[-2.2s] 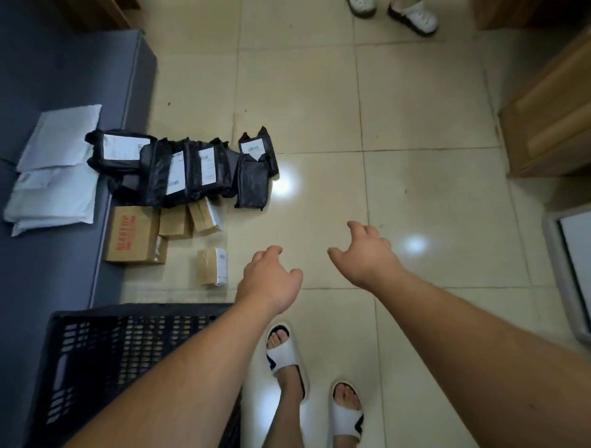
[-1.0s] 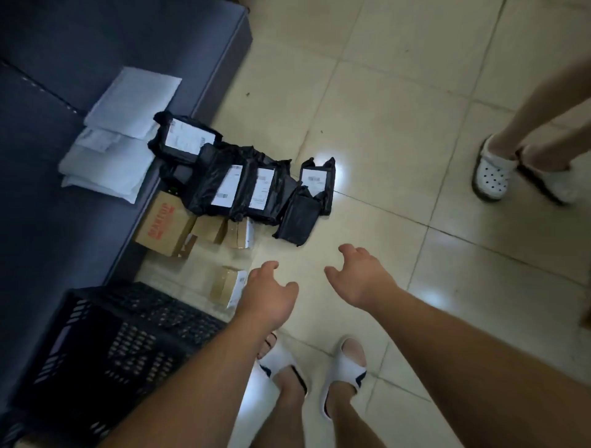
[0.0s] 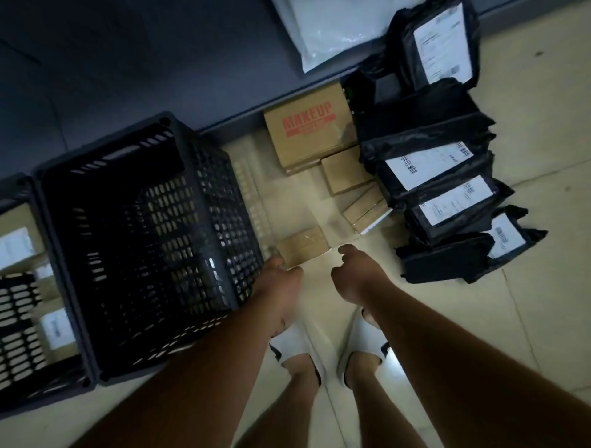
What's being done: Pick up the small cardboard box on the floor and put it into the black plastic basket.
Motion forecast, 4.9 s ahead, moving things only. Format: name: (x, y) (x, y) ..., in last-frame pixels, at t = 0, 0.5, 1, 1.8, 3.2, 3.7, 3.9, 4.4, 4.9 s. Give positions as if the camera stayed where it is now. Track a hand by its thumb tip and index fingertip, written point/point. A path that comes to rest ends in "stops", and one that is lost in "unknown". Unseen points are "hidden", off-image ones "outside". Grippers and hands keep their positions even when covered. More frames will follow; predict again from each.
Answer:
small cardboard box with white label: (303, 247) (303, 247) (310, 243) (314, 264) outside outside outside outside outside
left hand: (295, 269)/(282, 255) (298, 258)/(287, 260) (304, 252)/(301, 261) (254, 255)/(278, 265) outside outside outside outside outside
right hand: (338, 269)/(341, 248) (331, 262)/(337, 239) (334, 250)/(332, 240) (354, 227)/(340, 227) outside outside outside outside outside

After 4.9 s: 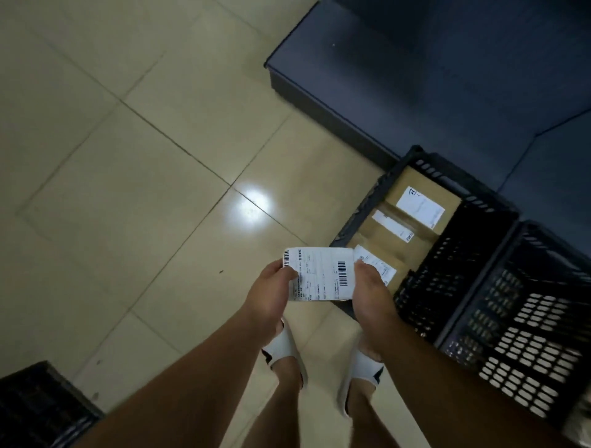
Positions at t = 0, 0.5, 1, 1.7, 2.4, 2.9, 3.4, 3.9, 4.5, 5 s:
small cardboard box with white label: (319, 273) (397, 273) (423, 246) (392, 229) (388, 225) (388, 226) (388, 226) (388, 226) (388, 226) hidden
left hand: (294, 276)/(299, 261) (387, 265)/(379, 261) (427, 239)/(423, 238) (388, 227)/(381, 219) (388, 235)/(379, 223) (426, 233)/(418, 210) (443, 246)/(440, 223) (524, 372)/(524, 337) outside outside
right hand: (358, 261)/(349, 264) (445, 279)/(433, 278) (468, 256)/(455, 257) (417, 239)/(414, 236) (407, 239)/(406, 235) (456, 247)/(467, 243) (488, 296)/(510, 287) (562, 438)/(578, 432) outside outside

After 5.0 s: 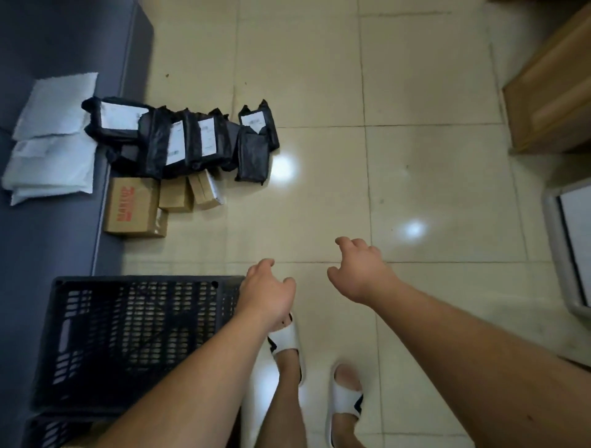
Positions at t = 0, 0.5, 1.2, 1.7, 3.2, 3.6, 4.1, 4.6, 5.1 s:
small taped cardboard box with white label: (205, 188) (205, 188) (205, 188) (205, 188) (207, 190) (203, 190) (173, 178) (142, 179) (130, 217)
left hand: (285, 277)/(270, 258) (285, 192)/(274, 181) (289, 133)/(275, 133) (212, 156)/(204, 161) (198, 191)/(191, 197) (191, 187)/(192, 193) (156, 171)/(141, 171) (101, 160)/(90, 174) (101, 232)/(95, 243)
right hand: (334, 266)/(340, 242) (332, 183)/(341, 168) (315, 126)/(322, 118) (228, 138)/(238, 139) (211, 190)/(213, 189) (201, 186)/(204, 188) (176, 162)/(179, 168) (126, 157)/(133, 169) (110, 197)/(118, 192)

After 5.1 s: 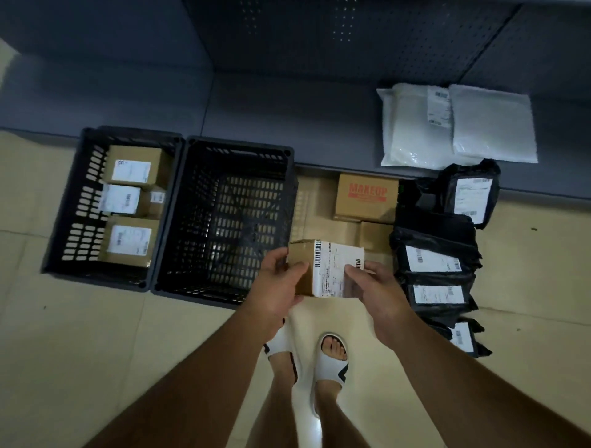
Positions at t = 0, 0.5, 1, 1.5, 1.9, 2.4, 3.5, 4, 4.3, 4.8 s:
small taped cardboard box with white label: (326, 269) (221, 297) (88, 377) outside outside outside outside (50, 223) (91, 222) (136, 205)
left hand: (303, 265)/(296, 252) (180, 302)/(193, 298) (44, 408)/(66, 389) outside outside outside outside (18, 224)/(33, 228) (61, 217)/(73, 224) (116, 205)/(125, 208)
right hand: (345, 267)/(354, 264) (252, 277)/(252, 277) (115, 340)/(111, 345) outside outside outside outside (80, 213)/(73, 218) (114, 220)/(121, 222) (143, 202)/(153, 207)

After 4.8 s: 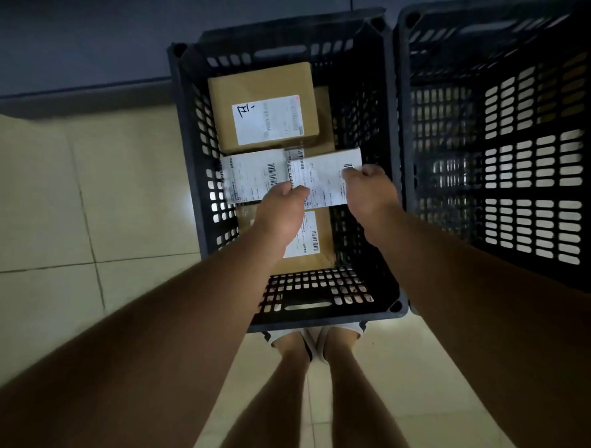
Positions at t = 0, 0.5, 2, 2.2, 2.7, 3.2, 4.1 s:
small taped cardboard box with white label: (326, 178) (319, 163) (319, 168) (319, 168) (319, 168) hidden hidden
left hand: (306, 187)/(299, 189) (304, 178)/(294, 176) (440, 279)/(428, 226) (579, 341)/(561, 275) outside outside outside
right hand: (349, 169)/(351, 174) (339, 169)/(345, 151) (499, 306)/(557, 257) outside outside outside outside

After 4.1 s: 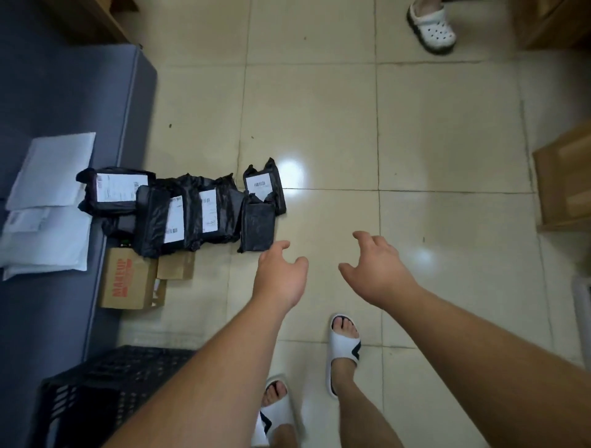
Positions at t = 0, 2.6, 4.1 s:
wider brown cardboard box with label: (175, 264) (174, 267) (25, 377)
left hand: (298, 255)/(287, 239) (174, 279)/(172, 283) (37, 409)/(40, 406)
right hand: (343, 261)/(357, 231) (183, 262)/(200, 260) (4, 348)/(10, 347)

